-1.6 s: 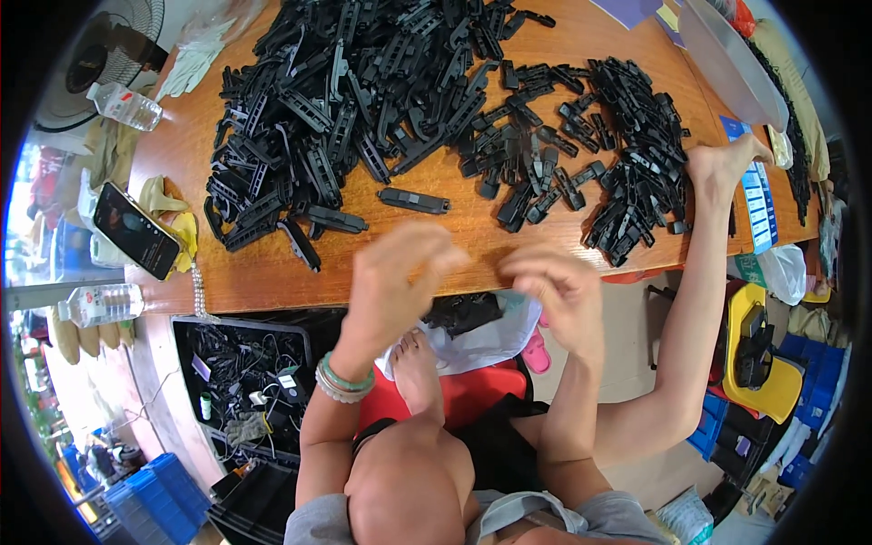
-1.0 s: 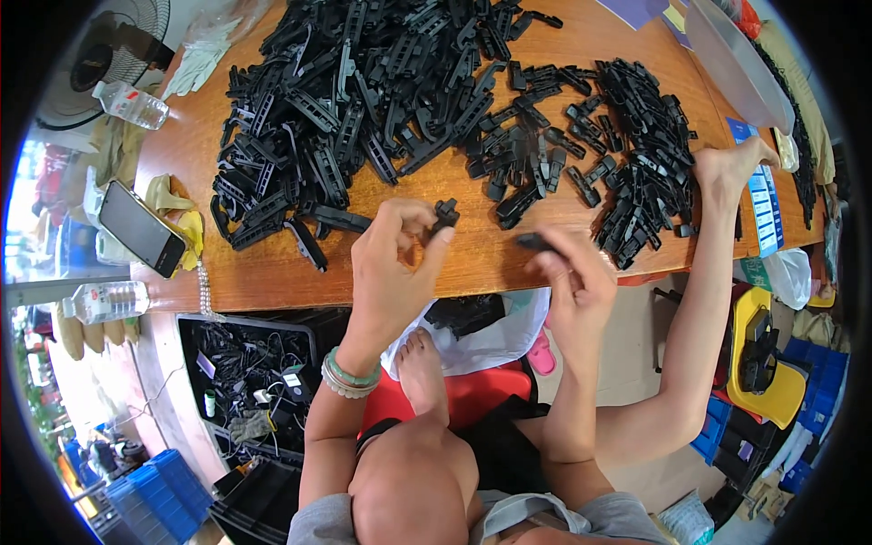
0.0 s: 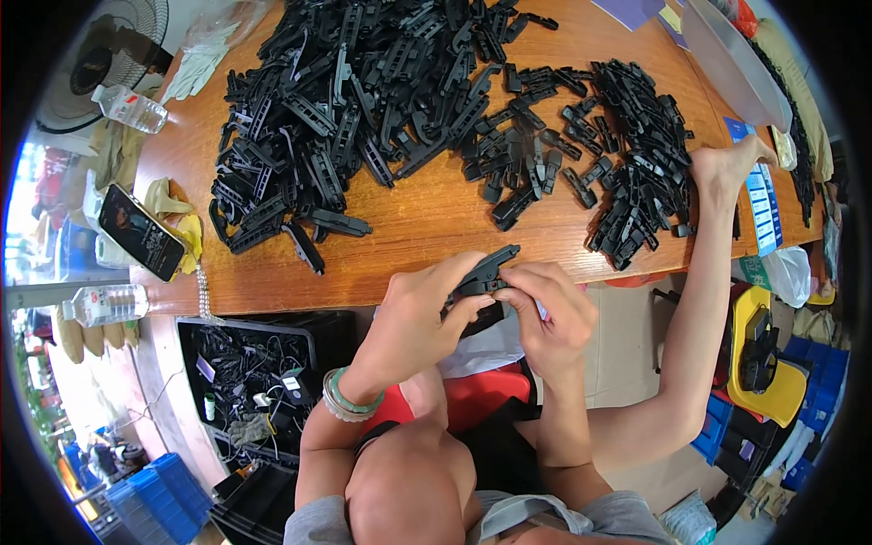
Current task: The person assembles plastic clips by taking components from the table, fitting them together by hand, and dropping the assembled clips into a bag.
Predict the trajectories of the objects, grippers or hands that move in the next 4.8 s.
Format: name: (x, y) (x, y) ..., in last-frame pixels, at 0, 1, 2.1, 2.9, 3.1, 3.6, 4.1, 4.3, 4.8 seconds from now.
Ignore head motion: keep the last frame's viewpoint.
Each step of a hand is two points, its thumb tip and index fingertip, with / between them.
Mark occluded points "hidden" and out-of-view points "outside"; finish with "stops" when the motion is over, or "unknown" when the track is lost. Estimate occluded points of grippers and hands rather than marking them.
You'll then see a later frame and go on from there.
long black clip lever: (484, 271) (510, 292) hidden hidden hidden hidden hidden hidden hidden
short black clip piece: (488, 286) (516, 303) hidden hidden hidden hidden hidden hidden hidden
long black clip lever: hidden hidden hidden (406, 221) (398, 225) (481, 266) (487, 282) (489, 286) (502, 298)
short black clip piece: hidden hidden hidden (501, 252) (504, 255) (500, 295) (497, 297) (507, 298) (507, 312)
left hand: (485, 303)/(484, 258) (505, 324)/(505, 285) (451, 98)/(431, 68) (413, 242)/(410, 233) (402, 242)/(390, 236) (471, 277)/(484, 261) (494, 312)/(491, 266) (488, 316)/(486, 276) (492, 327)/(492, 283)
right hand: (503, 284)/(509, 270) (518, 297)/(527, 268) (473, 155)/(481, 137) (510, 265)/(512, 240) (509, 267)/(519, 242) (512, 292)/(505, 267) (508, 297)/(516, 279) (509, 300)/(525, 259) (505, 315)/(515, 276)

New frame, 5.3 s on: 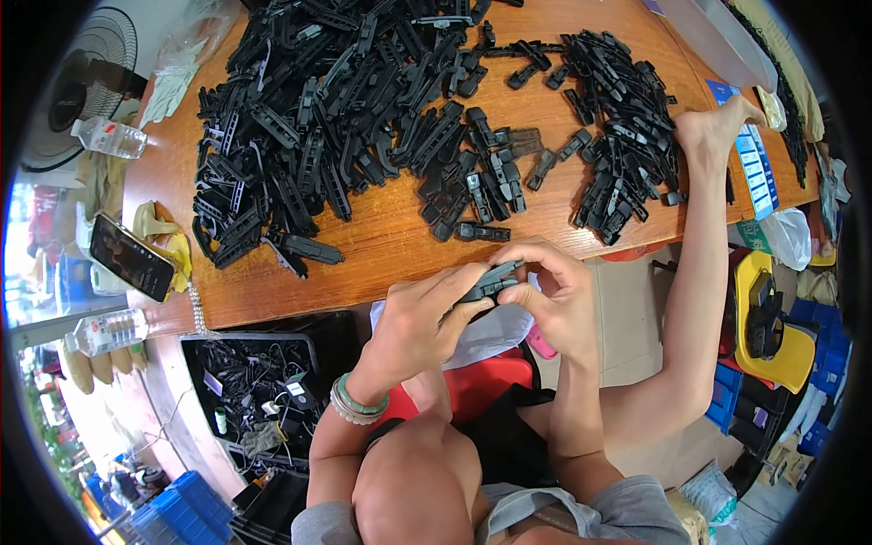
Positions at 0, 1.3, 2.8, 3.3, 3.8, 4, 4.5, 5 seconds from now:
long black clip lever: hidden (392, 223) (477, 280) (482, 282) hidden hidden hidden hidden
short black clip piece: (482, 232) (518, 238) (489, 292) (492, 294) hidden hidden hidden hidden
long black clip lever: (311, 249) (311, 249) (311, 249) (311, 249) (331, 247) (376, 247) (452, 269) (467, 278)
short black clip piece: hidden hidden (449, 219) (449, 219) (451, 222) (454, 223) (459, 294) (479, 294)
left hand: (481, 309)/(478, 267) (404, 226)/(392, 216) (485, 306)/(481, 279) (492, 308)/(480, 271) (318, 259)/(311, 242) (367, 258)/(358, 243) (438, 280)/(446, 259) (468, 310)/(458, 267)
right hand: (492, 293)/(500, 266) (532, 246)/(532, 232) (493, 285)/(490, 240) (496, 276)/(497, 251) (476, 232)/(470, 218) (475, 227)/(471, 217) (468, 293)/(468, 278) (479, 292)/(486, 245)

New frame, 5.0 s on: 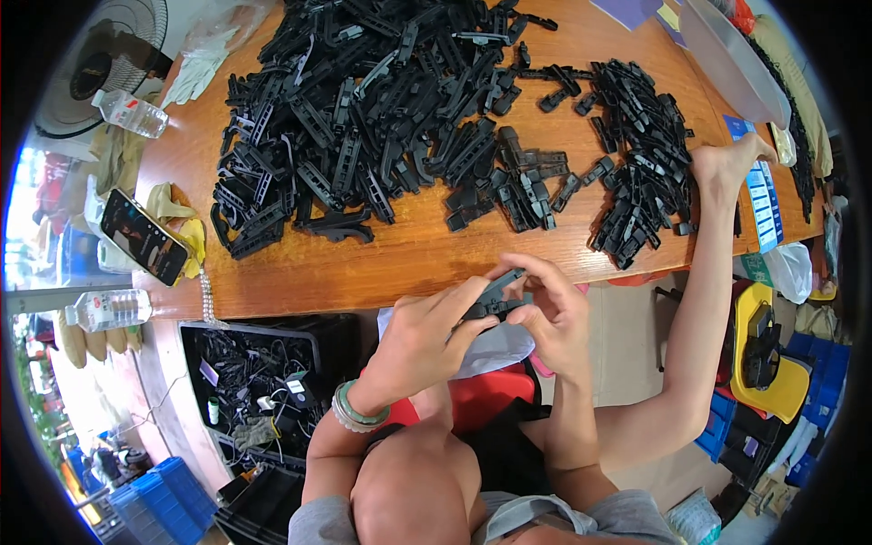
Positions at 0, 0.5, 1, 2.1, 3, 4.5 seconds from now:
long black clip lever: (342, 232) (342, 232) (342, 232) (392, 272) (498, 294) hidden
short black clip piece: (470, 214) (470, 214) (470, 214) (490, 300) (508, 309) hidden
left hand: (488, 321)/(483, 279) (491, 324)/(489, 282) (484, 319)/(482, 283) (406, 276)/(392, 260) (501, 327)/(490, 284) (364, 249)/(364, 234)
right hand: (500, 305)/(512, 260) (506, 305)/(509, 276) (498, 307)/(498, 289) (503, 300)/(507, 282) (517, 301)/(523, 275) (507, 228)/(504, 214)

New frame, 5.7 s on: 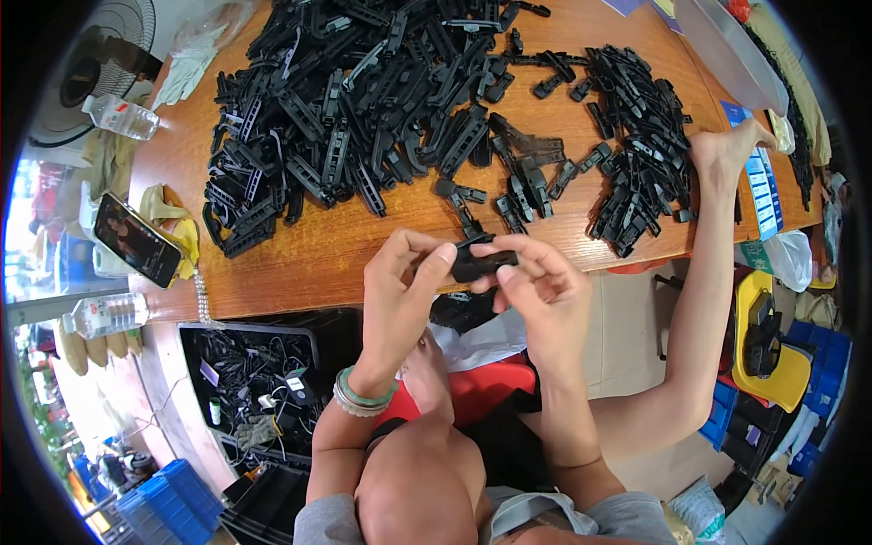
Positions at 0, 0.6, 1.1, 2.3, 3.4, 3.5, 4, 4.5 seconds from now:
long black clip lever: (465, 251) (481, 261) (485, 287) (494, 296) hidden hidden hidden hidden
short black clip piece: (486, 263) (492, 280) (501, 301) (501, 305) hidden hidden hidden hidden
long black clip lever: hidden hidden hidden hidden (464, 219) (478, 246) (486, 272) (497, 292)
short black clip piece: (465, 215) (465, 215) (465, 215) (465, 215) (509, 268) (492, 286) (499, 284) (510, 302)
left hand: (444, 250)/(444, 246) (477, 288)/(476, 244) (482, 317)/(484, 271) (493, 320)/(501, 283) (446, 223)/(442, 224) (465, 253)/(467, 244) (491, 299)/(487, 259) (501, 318)/(498, 278)
right hand: (508, 263)/(502, 230) (504, 285)/(500, 263) (496, 308)/(507, 253) (503, 309)/(515, 277) (527, 269)/(526, 246) (512, 286)/(503, 266) (508, 289)/(518, 251) (507, 307)/(517, 259)

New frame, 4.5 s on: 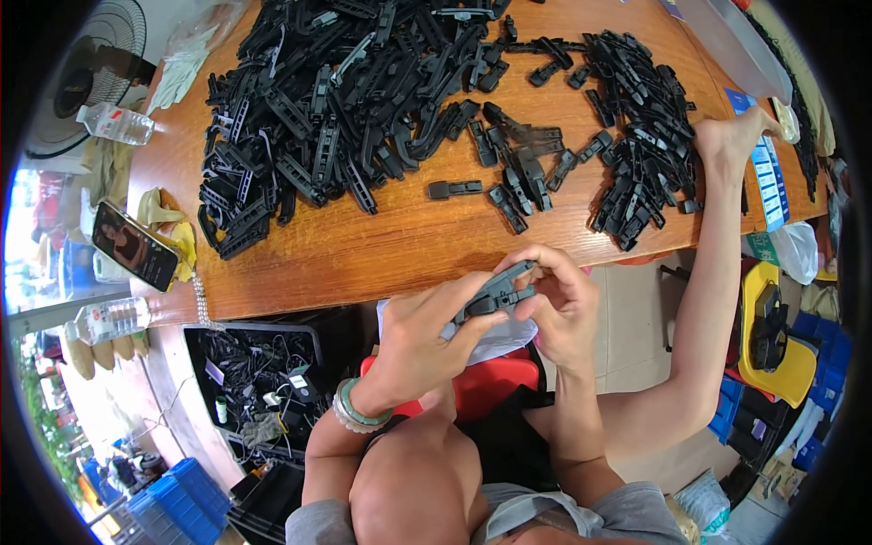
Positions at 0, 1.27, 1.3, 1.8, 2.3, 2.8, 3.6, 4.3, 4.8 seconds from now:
long black clip lever: hidden hidden hidden hidden hidden (462, 235) (480, 283) (488, 291) hidden
short black clip piece: (455, 188) (455, 188) (455, 188) (460, 197) (510, 247) (485, 280) (492, 294) (494, 302) hidden
left hand: (497, 315)/(492, 274) (490, 325)/(485, 280) (489, 328)/(484, 282) (430, 135)/(425, 129) (441, 148)/(438, 143) (461, 244)/(467, 214) (484, 310)/(487, 264) (496, 315)/(488, 271) (343, 203)/(352, 187)
right hand: (502, 304)/(513, 254) (505, 301)/(511, 281) (504, 303)/(509, 283) (483, 203)/(487, 181) (520, 262)/(531, 249) (503, 283)/(502, 266) (492, 296)/(497, 258) (499, 289)/(505, 266) (518, 229)/(530, 214)

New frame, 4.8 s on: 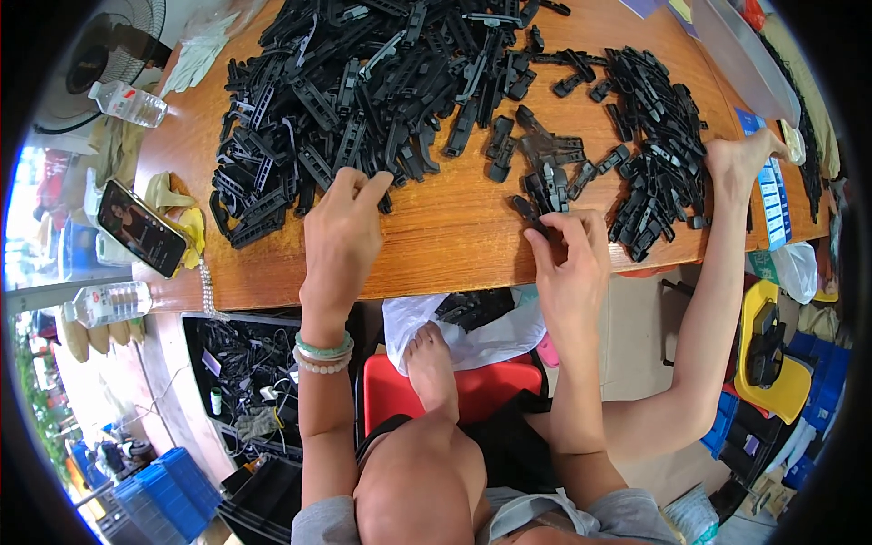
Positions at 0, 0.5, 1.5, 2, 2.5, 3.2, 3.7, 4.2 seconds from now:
long black clip lever: (377, 191) (474, 259) (511, 269) (512, 289) (503, 286) hidden hidden hidden
short black clip piece: (531, 218) (509, 290) (521, 285) (527, 299) (516, 296) hidden hidden hidden
short black clip piece: hidden hidden hidden hidden hidden hidden (546, 136) (574, 206)
left hand: (365, 199)/(375, 182) (468, 249)/(475, 233) (507, 302)/(500, 257) (509, 317)/(505, 272) (503, 311)/(501, 271) (459, 85)/(440, 48) (481, 142)/(480, 96) (478, 174)/(472, 144)
right hand: (535, 235)/(548, 221) (516, 295)/(524, 276) (516, 288)/(530, 259) (513, 299)/(523, 260) (512, 297)/(518, 267) (504, 265)/(504, 254) (548, 141)/(557, 131) (583, 230)/(576, 205)

